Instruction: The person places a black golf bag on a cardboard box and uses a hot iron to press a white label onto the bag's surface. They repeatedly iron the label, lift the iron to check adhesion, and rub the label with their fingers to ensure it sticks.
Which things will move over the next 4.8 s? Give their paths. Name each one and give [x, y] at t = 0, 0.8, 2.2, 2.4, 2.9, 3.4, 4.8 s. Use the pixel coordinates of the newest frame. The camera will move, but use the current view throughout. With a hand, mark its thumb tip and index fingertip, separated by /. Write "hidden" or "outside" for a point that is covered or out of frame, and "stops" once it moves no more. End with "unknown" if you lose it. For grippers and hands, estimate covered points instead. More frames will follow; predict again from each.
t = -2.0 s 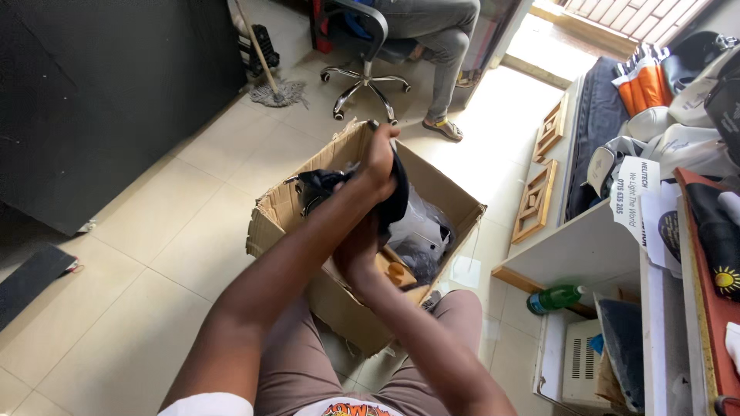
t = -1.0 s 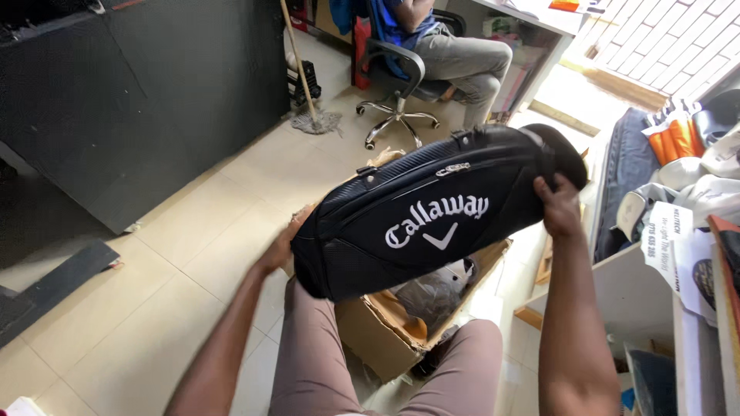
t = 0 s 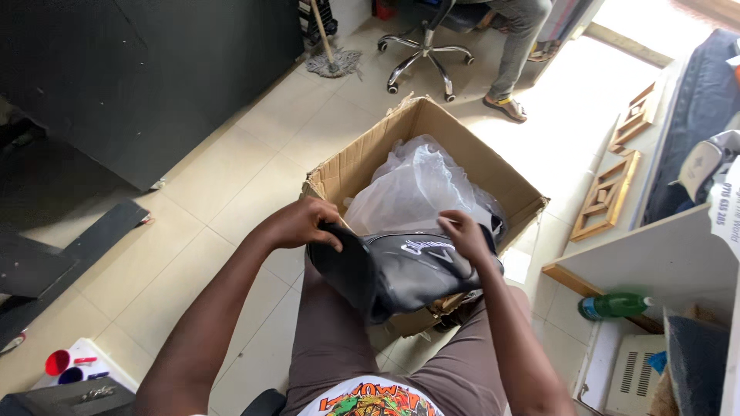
black Callaway golf bag: [399, 268] [447, 244] [430, 269] [426, 269] [427, 266] [423, 263] [417, 226]
white Edenbridge Capital label: hidden hidden hidden hidden hidden [591, 361] [415, 227]
left hand: [342, 253]/[342, 238] [450, 226]/[449, 219] [410, 266]/[412, 262] [406, 265]/[408, 261] [404, 267]/[408, 262] [399, 259]/[401, 257] [408, 227]/[408, 225]
right hand: [437, 220]/[440, 213] [465, 240]/[474, 226] outside outside outside [574, 382]/[592, 376] [436, 236]/[442, 234]

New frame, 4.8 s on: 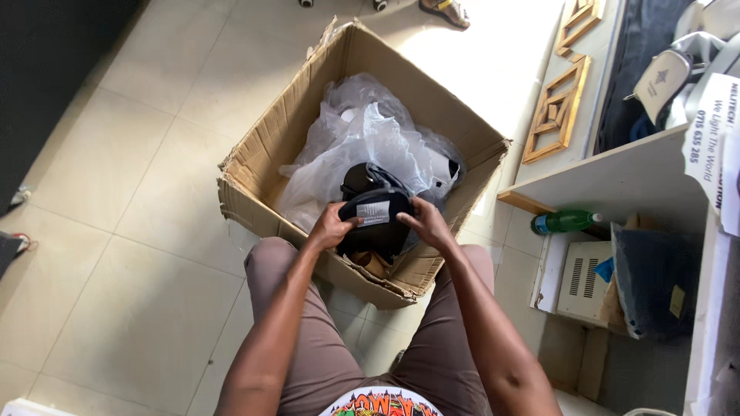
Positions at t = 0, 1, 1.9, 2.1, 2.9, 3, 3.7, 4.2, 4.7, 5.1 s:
black Callaway golf bag: [375, 211] [418, 347] outside outside [431, 276] [409, 289] [419, 384] [403, 369] [407, 338] [409, 300]
white Edenbridge Capital label: [372, 213] [420, 348] outside outside outside [494, 412] outside outside [433, 349] [420, 302]
left hand: [365, 218]/[364, 214] [403, 406]/[412, 366] outside outside [316, 235]/[278, 243] [310, 284]/[286, 291] outside/[391, 402] outside/[365, 408] [320, 277]/[316, 241] [322, 250]/[322, 245]
right hand: [398, 217]/[403, 212] [424, 369]/[445, 329] outside outside outside/[697, 383] outside/[548, 362] outside/[458, 390] outside/[447, 405] [430, 370]/[450, 352] [416, 325]/[435, 307]

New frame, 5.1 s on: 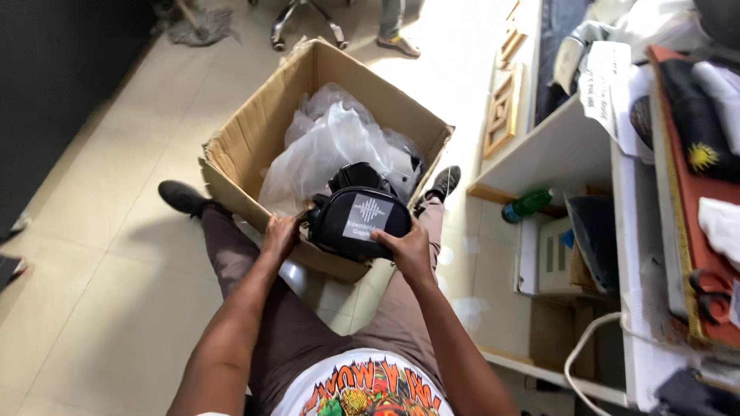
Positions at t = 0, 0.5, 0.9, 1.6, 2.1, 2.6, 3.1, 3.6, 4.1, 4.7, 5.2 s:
black Callaway golf bag: [358, 216] [347, 254] [351, 256] [354, 235] [346, 207] [342, 193] [343, 201] [346, 225] stops
white Edenbridge Capital label: [368, 217] [349, 255] [350, 257] [353, 224] [346, 196] [342, 181] [343, 188] [348, 215] stops
open cardboard box: [327, 156] [320, 186] [322, 175] stops
left hand: [298, 228]/[298, 224] [304, 280]/[308, 277] [344, 269]/[337, 263] [347, 233]/[336, 231] [338, 197]/[331, 200] [332, 182]/[322, 191] [333, 196]/[324, 198] [338, 222]/[328, 220] [338, 228]/[330, 222] [340, 220]/[332, 223] [332, 207]/[335, 214]
right hand: [365, 235]/[382, 223] [353, 264]/[367, 247] [355, 266]/[368, 247] [361, 233]/[372, 226] [356, 203]/[366, 199] [348, 187]/[357, 182] [350, 197]/[358, 192] [353, 219]/[364, 221] [354, 224]/[367, 226] [353, 224]/[364, 224] [354, 221]/[365, 219]

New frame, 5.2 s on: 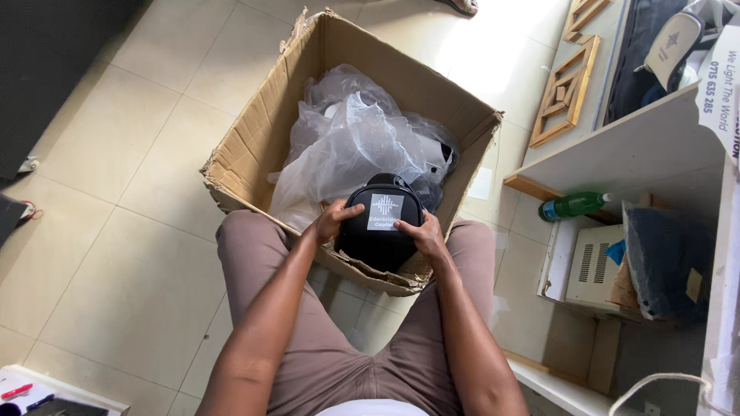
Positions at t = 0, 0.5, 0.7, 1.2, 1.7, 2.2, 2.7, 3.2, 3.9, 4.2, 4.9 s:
white Edenbridge Capital label: [385, 213] [384, 209] [384, 208] [383, 209] [384, 208] [382, 208] [383, 209] [384, 207] [377, 201] stops
grey electric iron: hidden hidden hidden hidden hidden hidden hidden hidden outside outside [607, 362]
left hand: [368, 203]/[370, 211] [378, 214]/[374, 207] [378, 214]/[373, 206] [379, 213]/[374, 207] [375, 188]/[373, 203] [380, 210]/[373, 206] [377, 211]/[370, 208] [377, 207]/[369, 207] [367, 206]/[366, 198] [369, 207]/[368, 199] [351, 207]/[367, 202]
right hand: [390, 220]/[403, 219] [394, 215]/[404, 213] [393, 215]/[402, 213] [394, 213]/[403, 215] [393, 214]/[402, 213] [391, 217]/[399, 214] [391, 216]/[400, 215] [431, 230]/[442, 213] outside outside [602, 414]/[610, 415]

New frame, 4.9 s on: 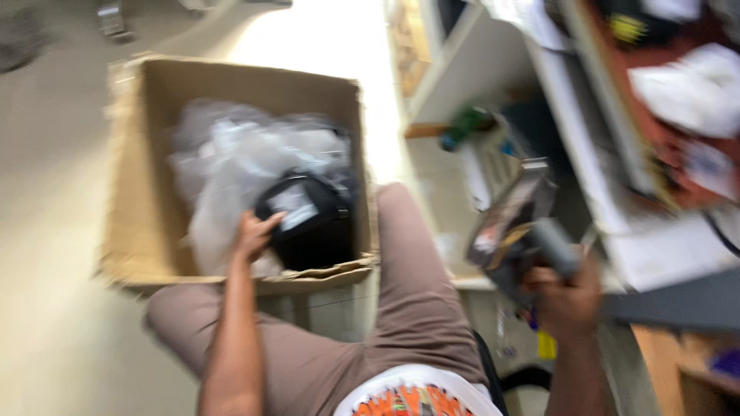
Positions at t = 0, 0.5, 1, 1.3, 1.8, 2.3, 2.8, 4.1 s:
black Callaway golf bag: [304, 220] [287, 217] [286, 213] [290, 211] [287, 210] [287, 211] [294, 212] [285, 210]
grey electric iron: [520, 231] [306, 231] [308, 230] [308, 228] [308, 227] [304, 223] stops
left hand: [272, 225]/[285, 213] [284, 210]/[277, 211] [284, 206]/[278, 208] [277, 199]/[278, 205] [275, 199]/[276, 205] [282, 203]/[280, 205] [259, 194]/[284, 192] [257, 191]/[280, 195]
right hand: [538, 272]/[543, 269] [316, 236]/[330, 234] [314, 237]/[327, 235] [313, 236]/[326, 235] [313, 237]/[327, 234] [309, 230]/[322, 229] stops

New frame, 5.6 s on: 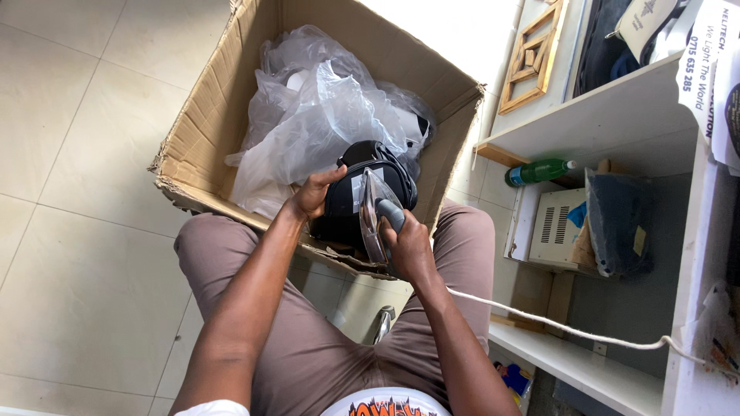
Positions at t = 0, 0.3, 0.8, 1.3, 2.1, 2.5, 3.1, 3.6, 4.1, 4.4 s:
black Callaway golf bag: [362, 193] [363, 193] [363, 193] [364, 193] [364, 192] [359, 194] [350, 130] [310, 192] [297, 194] [301, 192]
white Edenbridge Capital label: [363, 188] [362, 189] [363, 193] [363, 192] [362, 186] [365, 183] [371, 105] [328, 183] [314, 180] [319, 186]
grey electric iron: [379, 216] [379, 216] [386, 222] [387, 223] [396, 225] [409, 239] [484, 244] [394, 251] [379, 246] [376, 241]
left hand: [345, 165]/[366, 172] [348, 165]/[365, 175] [353, 186]/[366, 180] [350, 184]/[363, 176] [346, 181]/[359, 177] [346, 177]/[361, 171] [344, 122]/[359, 100] [312, 209]/[315, 185] [293, 167]/[313, 161] [303, 175]/[322, 170]
right hand: [381, 221]/[390, 222] [380, 221]/[389, 226] [387, 222]/[396, 227] [389, 218]/[396, 224] [401, 219]/[403, 223] [418, 229]/[416, 239] [503, 232]/[496, 261] [404, 229]/[403, 248] [389, 222]/[391, 241] [385, 215]/[385, 234]

